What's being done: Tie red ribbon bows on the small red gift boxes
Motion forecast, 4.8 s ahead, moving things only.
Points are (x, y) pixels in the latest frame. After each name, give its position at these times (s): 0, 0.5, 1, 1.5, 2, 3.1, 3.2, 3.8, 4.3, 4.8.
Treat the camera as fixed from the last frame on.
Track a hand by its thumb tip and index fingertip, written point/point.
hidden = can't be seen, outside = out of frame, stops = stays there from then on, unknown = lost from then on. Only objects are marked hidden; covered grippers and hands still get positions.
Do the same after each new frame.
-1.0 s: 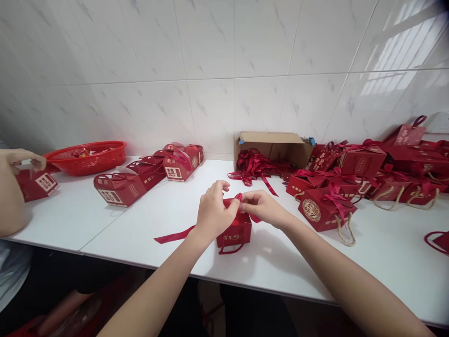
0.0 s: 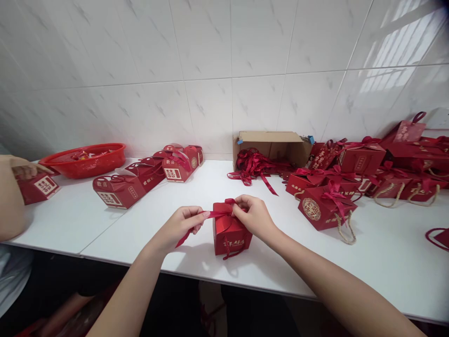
red satin ribbon: (222, 213) (231, 203) (231, 205) (229, 209) (234, 206) (229, 213) stops
left hand: (211, 213)/(201, 228) (230, 189)/(233, 185) (225, 211)/(220, 210) (226, 212)/(222, 211) (229, 208)/(226, 207) (225, 209)/(229, 209) (224, 210)/(228, 209) (218, 205)/(223, 205) (224, 213)/(222, 220) (227, 209)/(214, 217)
right hand: (233, 207)/(231, 209) (227, 208)/(233, 222) (232, 206)/(242, 201) (231, 213)/(230, 215) (232, 205)/(230, 213) (231, 201)/(231, 195) (229, 204)/(230, 203) (242, 215)/(222, 223) stops

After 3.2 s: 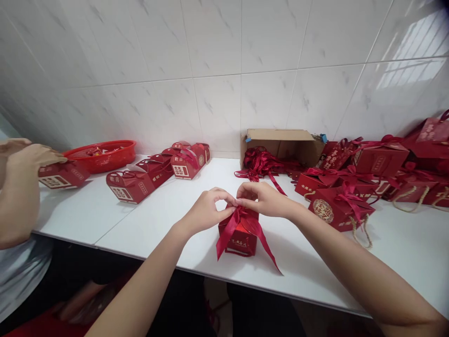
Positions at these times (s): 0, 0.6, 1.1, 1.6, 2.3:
left hand: (232, 208)/(236, 207) (227, 203)/(231, 203) (233, 211)/(230, 218) (235, 207)/(223, 214) (242, 208)/(222, 212)
right hand: (238, 202)/(239, 201) (250, 214)/(230, 221) (250, 212)/(232, 223) (251, 211)/(233, 224) (250, 206)/(254, 204)

